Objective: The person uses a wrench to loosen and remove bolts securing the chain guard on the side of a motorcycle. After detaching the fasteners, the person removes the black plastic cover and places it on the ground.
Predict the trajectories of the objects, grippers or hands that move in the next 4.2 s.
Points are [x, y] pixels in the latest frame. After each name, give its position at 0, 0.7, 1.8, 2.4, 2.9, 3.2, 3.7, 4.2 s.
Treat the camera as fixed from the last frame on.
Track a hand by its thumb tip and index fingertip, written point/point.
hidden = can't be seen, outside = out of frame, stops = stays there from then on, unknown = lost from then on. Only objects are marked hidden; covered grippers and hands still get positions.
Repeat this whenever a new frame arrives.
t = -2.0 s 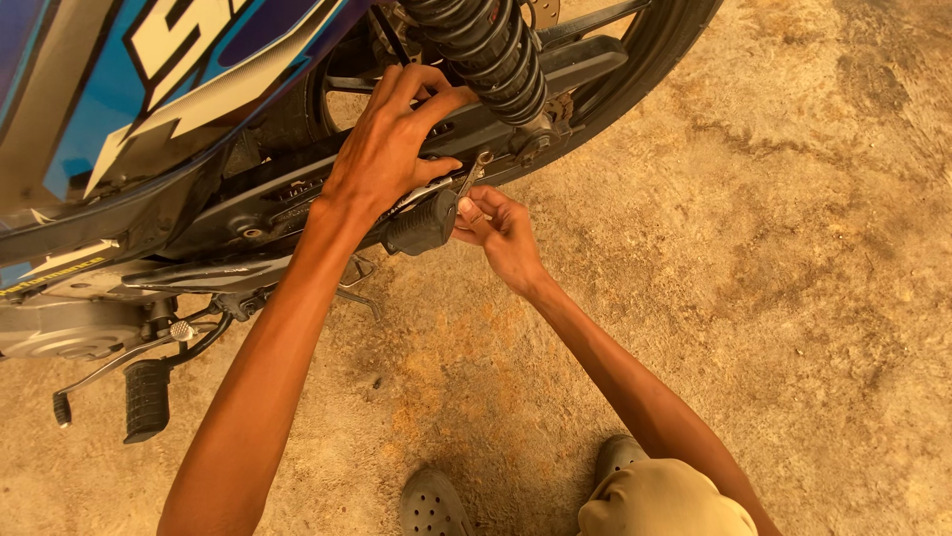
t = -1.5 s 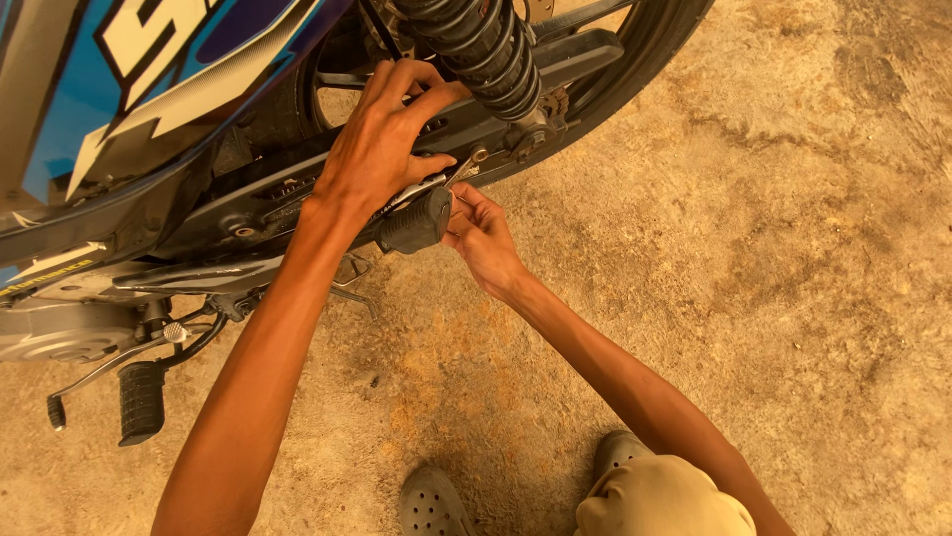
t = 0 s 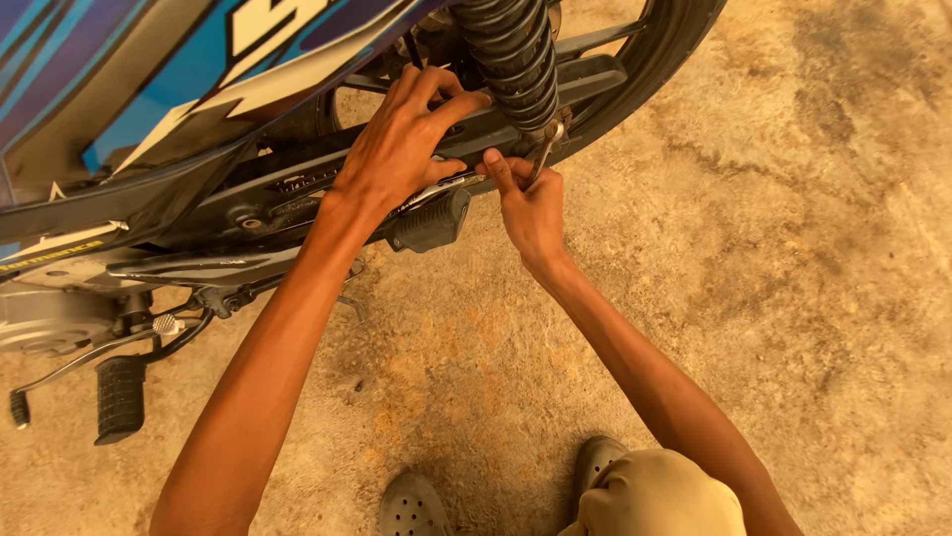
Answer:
small metal wrench: [541, 159] [517, 163] [530, 172] [540, 162] [535, 173] [542, 171] [545, 161] [531, 191]
right hand: [488, 155]/[479, 175] [488, 157]/[497, 165] [481, 167]/[491, 186] [488, 149]/[485, 171] [481, 157]/[496, 164] [486, 151]/[495, 163] [488, 147]/[493, 171] [487, 169]/[502, 162]

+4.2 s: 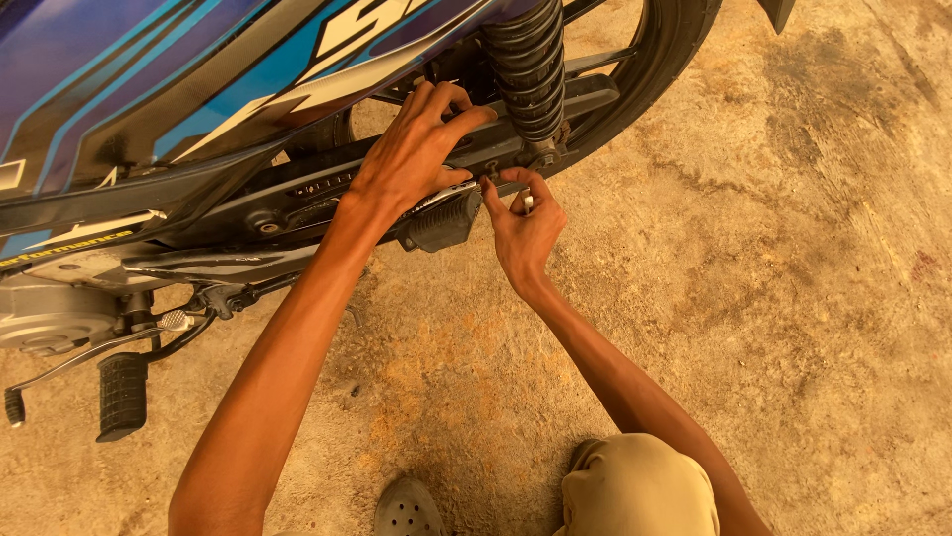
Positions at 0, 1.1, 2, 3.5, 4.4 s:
small metal wrench: [528, 204] [499, 332] [637, 178] hidden [603, 339]
black plastic chain guard: [446, 152] [446, 152] [445, 139] [738, 187] [514, 346]
small dark bolt: [489, 174] [431, 387] [431, 387] [431, 387] hidden
left hand: [463, 181]/[488, 118] [477, 154]/[489, 82] [490, 150]/[493, 89] [412, 140]/[414, 127] [357, 394]/[345, 384]
right hand: [487, 183]/[501, 177] [494, 350]/[499, 350] [612, 150]/[596, 170] [829, 244]/[815, 231] [576, 320]/[582, 328]

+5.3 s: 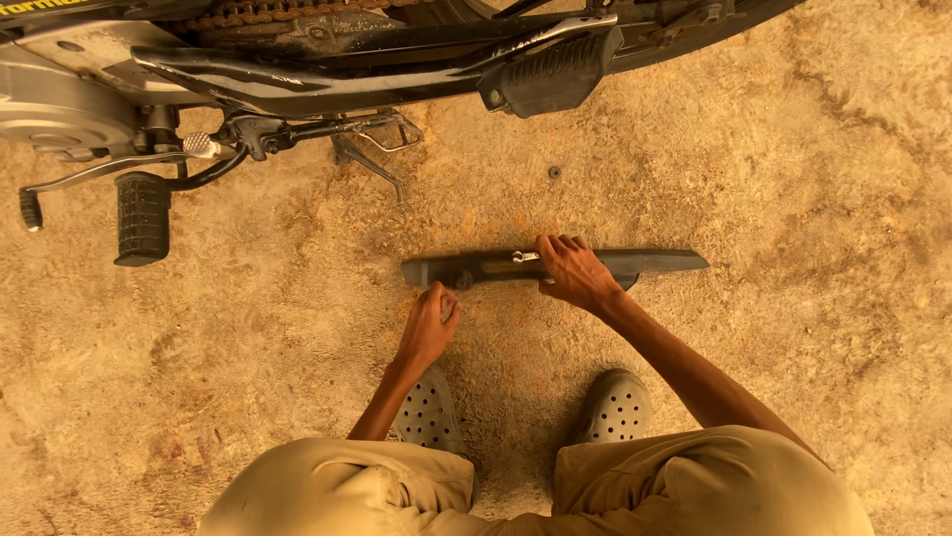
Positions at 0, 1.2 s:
small metal wrench: [538, 259] [573, 186]
black plastic chain guard: [556, 268] [549, 240]
left hand: [457, 307]/[448, 304] [466, 250]/[472, 264]
right hand: [543, 284]/[546, 252] [546, 191]/[553, 193]

